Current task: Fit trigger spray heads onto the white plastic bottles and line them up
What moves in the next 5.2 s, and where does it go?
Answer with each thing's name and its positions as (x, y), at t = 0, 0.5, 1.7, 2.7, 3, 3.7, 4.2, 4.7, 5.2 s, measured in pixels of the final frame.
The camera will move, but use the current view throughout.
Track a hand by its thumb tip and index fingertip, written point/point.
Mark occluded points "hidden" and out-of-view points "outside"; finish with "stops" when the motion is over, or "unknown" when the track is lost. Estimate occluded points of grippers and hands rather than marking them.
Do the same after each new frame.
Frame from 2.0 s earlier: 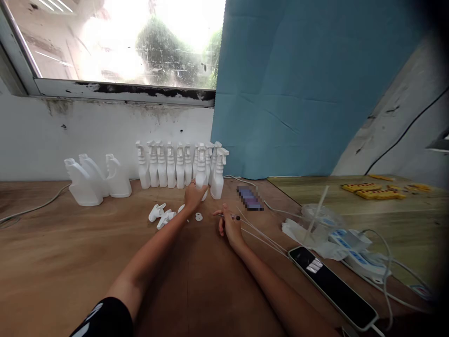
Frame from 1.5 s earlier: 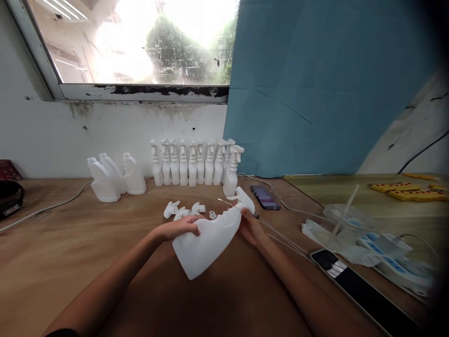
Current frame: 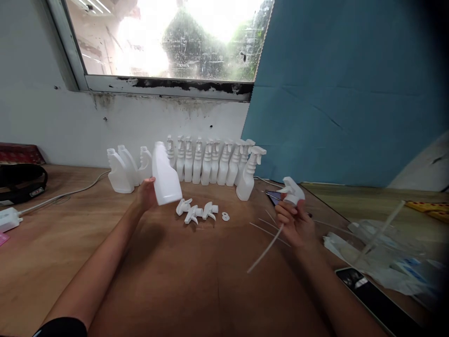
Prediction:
white plastic bottle: (165, 178) (145, 173) stops
white trigger spray head: (291, 190) (265, 198) (260, 204) (221, 211) (210, 208) (212, 212) (212, 215) (208, 219) (210, 215)
thin dark-handled pick tool: hidden hidden hidden (245, 227) (263, 224) (239, 239) (243, 236) (241, 235) (234, 246)
thin translucent dip tube: (266, 249) (267, 258) (308, 260) hidden hidden hidden hidden hidden hidden
left hand: (155, 175)/(165, 175) (153, 184)/(134, 175) (184, 207)/(187, 204) (222, 214)/(221, 210) (208, 209)/(209, 208) (215, 210)/(210, 210) (215, 215)/(211, 212) (214, 210)/(210, 215) (213, 208)/(209, 212)
right hand: (297, 197)/(286, 198) (267, 203)/(266, 208) (261, 209)/(261, 201) (236, 224)/(233, 209) (252, 215)/(247, 205) (231, 233)/(226, 232) (231, 228)/(230, 234) (229, 230)/(224, 229) (221, 239)/(212, 228)

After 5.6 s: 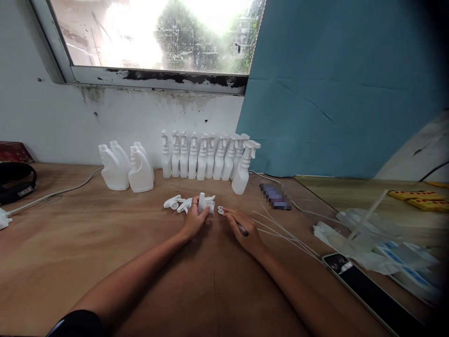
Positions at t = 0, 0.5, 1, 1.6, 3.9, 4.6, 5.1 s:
white plastic bottle: (241, 175) (241, 175) (241, 175) (234, 183) (193, 241) (91, 180) hidden
white trigger spray head: (204, 204) (206, 210) (206, 211) (205, 210) (202, 215) stops
white trigger spray head: (250, 146) (250, 146) (250, 146) (243, 145) (298, 232) (293, 178) (250, 194)
thin dark-handled pick tool: (239, 226) (240, 224) (256, 193) (246, 199) hidden hidden hidden
thin translucent dip tube: hidden hidden hidden hidden (265, 225) (290, 238) hidden
left hand: (211, 207)/(205, 200) (210, 215)/(210, 198) (207, 214)/(208, 202) (209, 209)/(209, 196) (211, 220)/(210, 253) (96, 183)/(91, 177) unknown
right hand: (230, 219)/(222, 215) (229, 215)/(223, 224) (249, 188)/(246, 190) (237, 192)/(241, 200) (280, 220)/(269, 208) (287, 185)/(285, 188) (255, 200)/(254, 192)

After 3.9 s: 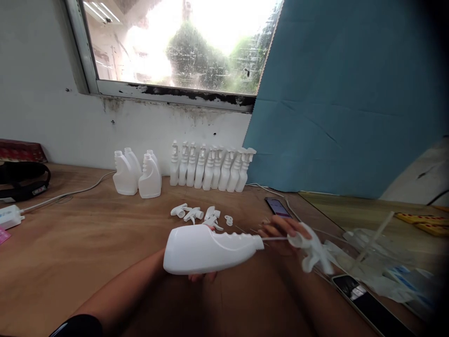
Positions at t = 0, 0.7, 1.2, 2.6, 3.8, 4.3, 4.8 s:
white plastic bottle: (207, 250) (107, 184) hidden (116, 184) stops
white trigger spray head: (311, 248) (302, 194) (257, 207) (237, 212) (209, 222) stops
thin dark-handled pick tool: hidden hidden hidden (247, 231) (253, 228) (249, 239) (243, 240)
thin translucent dip tube: (274, 239) (300, 254) hidden hidden hidden hidden hidden
left hand: (223, 231)/(220, 264) (111, 187)/(106, 181) unknown
right hand: (291, 235)/(278, 223) (295, 201)/(293, 203) (262, 214)/(261, 205) (239, 220)/(239, 211) (251, 217)/(233, 221) (235, 231)/(231, 231) (228, 231)/(224, 235)

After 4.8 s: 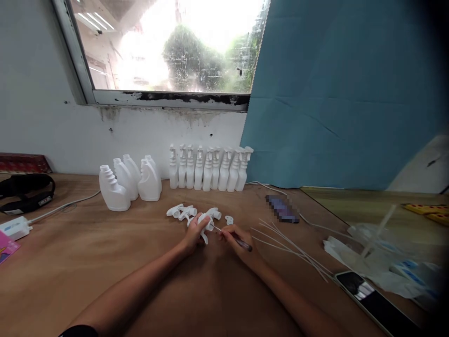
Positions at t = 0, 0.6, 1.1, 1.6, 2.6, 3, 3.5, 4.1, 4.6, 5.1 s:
white plastic bottle: (173, 173) (173, 173) (173, 173) (173, 173) (173, 173) (175, 172) (180, 182) (222, 267) (221, 267) (206, 267)
white trigger spray head: (206, 226) (203, 228) (206, 229) (196, 223) (179, 230) stops
white trigger spray head: (173, 150) (173, 150) (173, 150) (173, 150) (173, 150) (173, 151) (163, 146) (255, 213) (256, 212) (279, 213)
thin dark-handled pick tool: (240, 242) (241, 234) (230, 252) (252, 230) (262, 228) (264, 230) (271, 226) (274, 227) (272, 229) hidden
left hand: (209, 216)/(206, 222) (208, 217)/(205, 223) (210, 217)/(208, 225) (200, 220)/(197, 218) (184, 190)/(181, 184) (183, 175)/(178, 164) (188, 181)/(176, 170) (247, 271)/(233, 234) (240, 245)/(241, 239) (217, 229)/(232, 245)
right hand: (225, 233)/(222, 237) (228, 227)/(224, 232) (220, 249)/(211, 237) (241, 222)/(232, 214) (252, 219)/(254, 233) (252, 219)/(254, 234) (255, 214)/(251, 223) (251, 220)/(246, 220) (253, 222)/(247, 218) (275, 223)/(269, 210)

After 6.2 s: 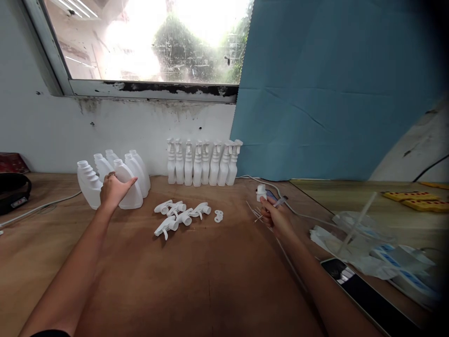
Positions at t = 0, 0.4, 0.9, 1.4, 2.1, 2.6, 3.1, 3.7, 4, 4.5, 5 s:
white trigger spray head: (262, 193) (258, 192) (252, 193) (217, 213) (195, 226) (196, 227) (197, 231) (192, 230) (194, 222) (199, 229) (198, 226)
thin dark-handled pick tool: hidden (266, 208) (260, 208) (233, 236) (231, 245) (222, 252) (232, 246) (222, 259) (235, 243) (246, 226) (243, 227)
left hand: (137, 177)/(118, 175) (134, 172)/(111, 163) (212, 231)/(211, 236) (203, 219)/(204, 216) (197, 215)/(198, 220) (201, 222)/(196, 220) (203, 227)/(200, 223) (198, 223)/(196, 223) (198, 224)/(197, 216) (203, 235)/(203, 212) (195, 231)/(201, 221)
right hand: (260, 198)/(262, 202) (258, 201)/(259, 192) (255, 203)/(257, 194) (222, 226)/(219, 216) (214, 236)/(213, 234) (212, 242)/(208, 245) (213, 242)/(216, 246) (205, 251)/(195, 240) (220, 232)/(211, 222) (235, 213)/(225, 214) (232, 214)/(221, 218)

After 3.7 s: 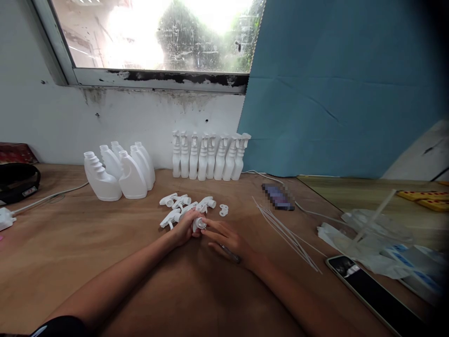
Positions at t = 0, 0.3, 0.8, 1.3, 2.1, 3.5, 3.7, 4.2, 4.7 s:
white plastic bottle: (176, 162) (176, 162) (176, 162) (176, 162) (178, 158) (217, 246) (213, 251) (215, 255) (221, 232)
white trigger spray head: (175, 137) (175, 137) (175, 137) (175, 137) (178, 136) (255, 200) (256, 198) (256, 198) (303, 185)
thin dark-handled pick tool: (229, 252) (242, 237) (253, 220) (250, 222) (251, 222) (269, 215) (268, 215) (265, 213) hidden
left hand: (204, 216)/(202, 216) (204, 217)/(203, 209) (209, 228)/(209, 205) (200, 224)/(207, 215) (181, 167)/(174, 161) (214, 253)/(222, 230) (204, 236)/(227, 244) (201, 230)/(231, 253) (211, 236)/(219, 211)
right hand: (211, 243)/(201, 233) (227, 225)/(218, 216) (242, 207)/(231, 208) (239, 208)/(227, 212) (239, 207)/(229, 213) (248, 207)/(243, 206) (252, 208)/(243, 203) (249, 209)/(242, 205) (304, 192)/(304, 186)

